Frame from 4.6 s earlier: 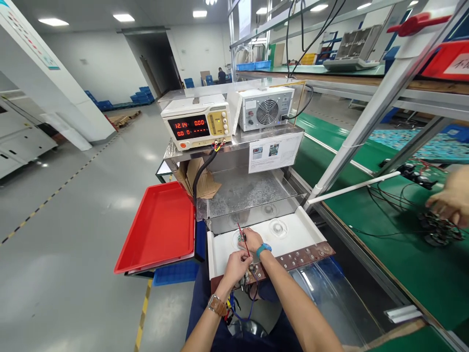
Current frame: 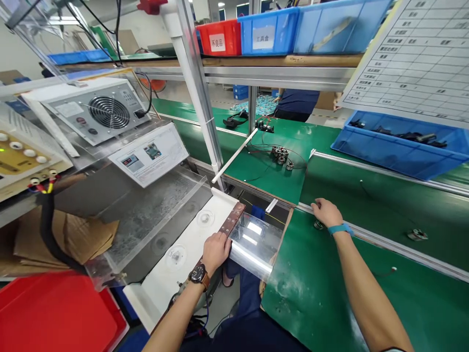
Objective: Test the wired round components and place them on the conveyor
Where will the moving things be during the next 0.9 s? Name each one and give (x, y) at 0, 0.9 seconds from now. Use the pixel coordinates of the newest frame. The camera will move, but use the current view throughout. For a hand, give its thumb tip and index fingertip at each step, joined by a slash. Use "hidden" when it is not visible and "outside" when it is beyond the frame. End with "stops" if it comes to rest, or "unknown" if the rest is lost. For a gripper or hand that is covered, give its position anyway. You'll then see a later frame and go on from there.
wired round component: (416, 235) (399, 227)
right hand: (314, 206)/(317, 203) (387, 220)/(395, 222)

